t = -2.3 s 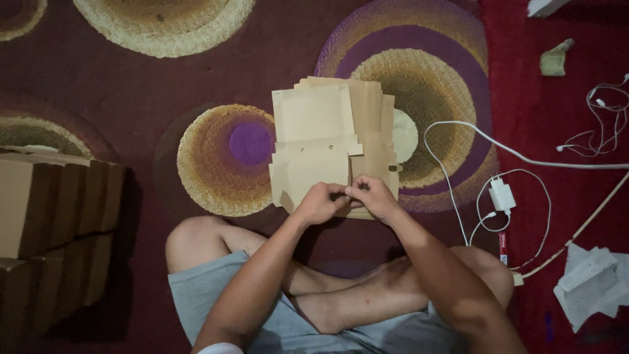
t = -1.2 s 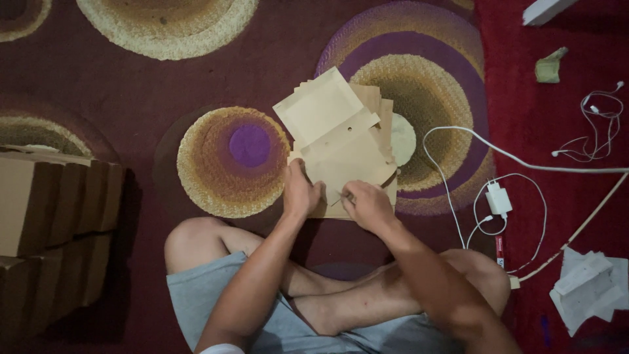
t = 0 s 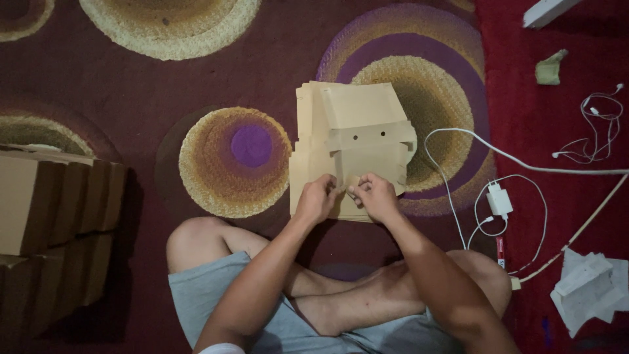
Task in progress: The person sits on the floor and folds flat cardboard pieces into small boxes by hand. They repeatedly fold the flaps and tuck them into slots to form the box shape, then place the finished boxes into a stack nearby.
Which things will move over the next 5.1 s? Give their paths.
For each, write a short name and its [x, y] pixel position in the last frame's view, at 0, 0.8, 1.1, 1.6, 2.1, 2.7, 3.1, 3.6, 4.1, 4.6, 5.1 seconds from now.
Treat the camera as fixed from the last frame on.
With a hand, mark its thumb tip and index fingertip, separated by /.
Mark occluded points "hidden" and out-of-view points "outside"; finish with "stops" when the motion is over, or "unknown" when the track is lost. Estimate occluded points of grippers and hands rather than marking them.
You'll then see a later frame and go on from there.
brown cardboard folding box: [369, 144] [366, 143] [366, 142] [361, 140] [358, 141] [356, 144] [352, 144] [340, 139] [342, 136] stops
left hand: [337, 191]/[335, 187] [341, 195]/[342, 198] [343, 193]/[344, 195] [342, 191]/[342, 194] [343, 192]/[343, 194] [341, 193]/[341, 195] [343, 193]/[337, 196] [324, 189]/[321, 188] [341, 196]/[327, 177] [332, 188]/[319, 179] [326, 192]/[315, 160]
right hand: [352, 189]/[359, 188] [361, 193]/[361, 189] [357, 191]/[359, 188] [352, 194]/[353, 187] [351, 194]/[352, 186] [350, 192]/[347, 185] [354, 200]/[340, 184] [371, 180]/[372, 161] [361, 188]/[380, 147] [360, 190]/[374, 160] [359, 191]/[377, 159]

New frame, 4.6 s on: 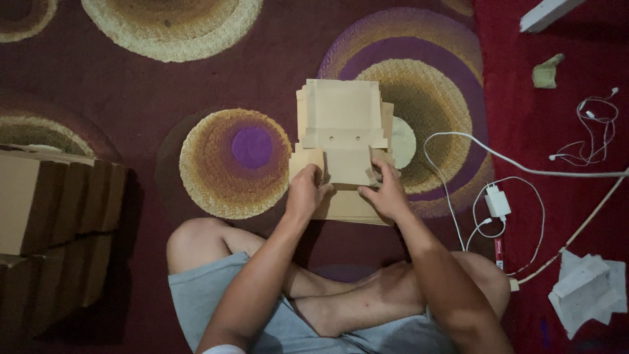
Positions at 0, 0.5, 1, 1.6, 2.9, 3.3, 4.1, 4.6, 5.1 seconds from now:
brown cardboard folding box: [344, 137] [343, 136] [343, 136] [345, 141] [304, 173] [304, 170] [316, 171] stops
left hand: [331, 189]/[319, 180] [326, 193]/[315, 162] [330, 192]/[317, 164] [322, 175]/[312, 162] [326, 172]/[320, 156] [336, 180]/[338, 172] [341, 190]/[345, 183] [347, 195]/[353, 188] [341, 187]/[342, 183]
right hand: [359, 191]/[374, 161] [358, 192]/[376, 161] [357, 192]/[374, 164] [372, 180]/[379, 164] [337, 201]/[339, 172] [352, 188]/[352, 190] [348, 182]/[351, 187] [346, 186]/[353, 193] [347, 185]/[349, 186]

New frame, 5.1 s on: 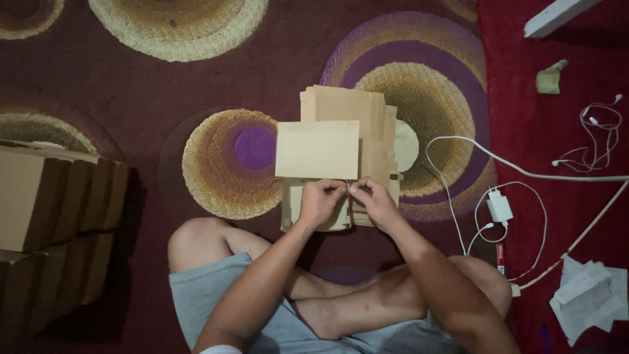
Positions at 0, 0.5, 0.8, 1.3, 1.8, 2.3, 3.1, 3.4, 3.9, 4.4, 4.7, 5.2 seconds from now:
brown cardboard folding box: [316, 175] [317, 179] [320, 180] [348, 164] [358, 160] [380, 159] [392, 166] [383, 170] [385, 172] [383, 173] [384, 172] [376, 175]
left hand: [344, 188]/[345, 184] [339, 196]/[341, 194] [346, 196]/[350, 195] [332, 173]/[332, 164] [321, 166]/[317, 157] [357, 195]/[352, 171] [347, 186]/[348, 182] [343, 183]/[342, 183] [344, 183]/[344, 184] [346, 185]/[348, 188] [349, 184]/[346, 173] [356, 192]/[357, 185]
right hand: [350, 188]/[352, 188] [343, 194]/[344, 190] [347, 191]/[344, 195] [365, 174]/[363, 184] [390, 164]/[386, 173] [358, 182]/[361, 175] [365, 180]/[367, 180] [351, 189]/[352, 186] [352, 187]/[349, 186] [352, 189]/[353, 188] [355, 188]/[357, 187] [348, 191]/[350, 194]

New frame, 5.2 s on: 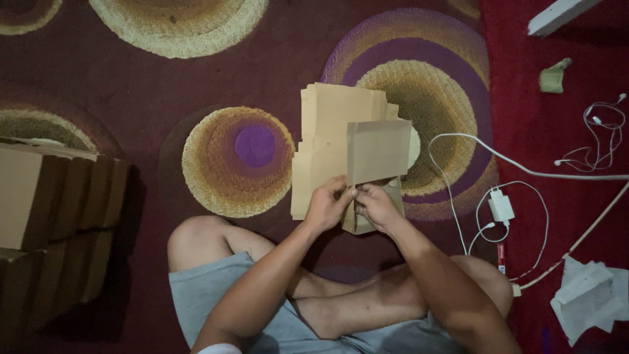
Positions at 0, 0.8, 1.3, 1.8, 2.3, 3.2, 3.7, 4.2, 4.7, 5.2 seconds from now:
brown cardboard folding box: [377, 174] [345, 161] [362, 175] [355, 178] [358, 156] [329, 157] [329, 156] [327, 157] [318, 165] [317, 163]
left hand: [358, 191]/[358, 184] [315, 171]/[320, 171] [324, 165]/[327, 154] [327, 167]/[330, 171] [333, 168]/[322, 150] [351, 186]/[351, 183] [346, 182]/[347, 182] [349, 185]/[351, 184] stops
right hand: [349, 190]/[351, 193] [396, 162]/[399, 157] [409, 163]/[396, 148] [380, 167]/[376, 168] [380, 172]/[393, 157] [364, 183]/[360, 177] [358, 187]/[362, 183] stops

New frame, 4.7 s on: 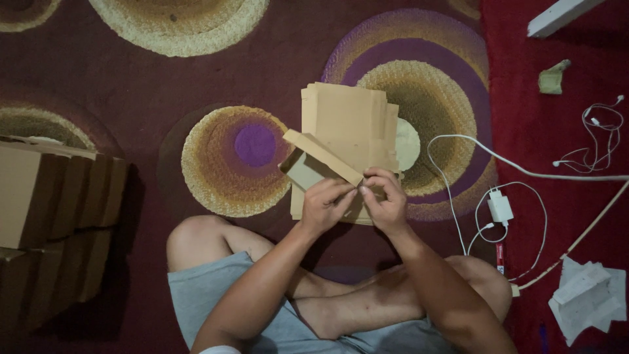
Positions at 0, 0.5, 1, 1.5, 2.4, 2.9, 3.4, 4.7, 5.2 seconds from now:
brown cardboard folding box: [317, 165] [317, 164] [316, 164] [315, 166] [314, 166] [344, 180] [355, 163] [380, 174] [381, 176]
left hand: [354, 190]/[356, 189] [353, 187]/[355, 185] [350, 189]/[351, 187] [350, 191]/[348, 192] [357, 192]/[361, 193] [315, 166]/[299, 153] [313, 166]/[315, 151] [353, 183]/[355, 182] [355, 186]/[357, 185]
right hand: [362, 185]/[365, 184] [361, 187]/[363, 187] [359, 190]/[359, 188] [352, 196]/[353, 186] [354, 191]/[359, 181] [383, 175]/[380, 172] [376, 182]/[389, 172] [359, 190]/[362, 190] [359, 189]/[360, 180]

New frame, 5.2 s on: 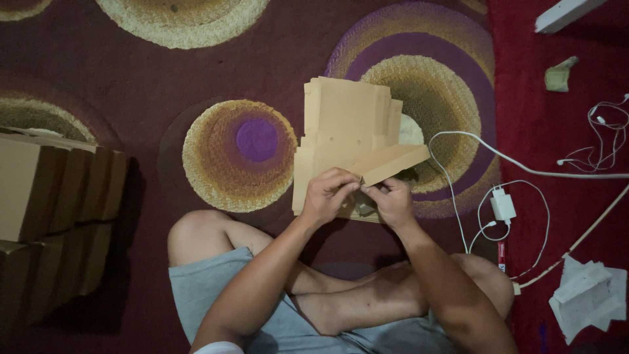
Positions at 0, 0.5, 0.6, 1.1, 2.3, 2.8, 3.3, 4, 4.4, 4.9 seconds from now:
brown cardboard folding box: [385, 173] [385, 171] [385, 171] [384, 172] [385, 172] [373, 170] [356, 155] [358, 154] [359, 154] [365, 160]
left hand: [358, 184]/[360, 183] [359, 186]/[364, 181] [359, 186]/[363, 182] [358, 186]/[358, 186] [365, 194]/[371, 189] [354, 182]/[350, 164] [318, 160]/[312, 144] [326, 165]/[320, 147] [338, 170]/[333, 153] [352, 183]/[351, 167]
right hand: [362, 186]/[363, 177] [364, 186]/[368, 180] [364, 186]/[369, 180] [362, 189]/[367, 184] [364, 183]/[368, 178] [369, 181]/[373, 180] [379, 173]/[395, 156] [378, 172]/[405, 150] [369, 177]/[389, 151] [360, 182]/[371, 159]

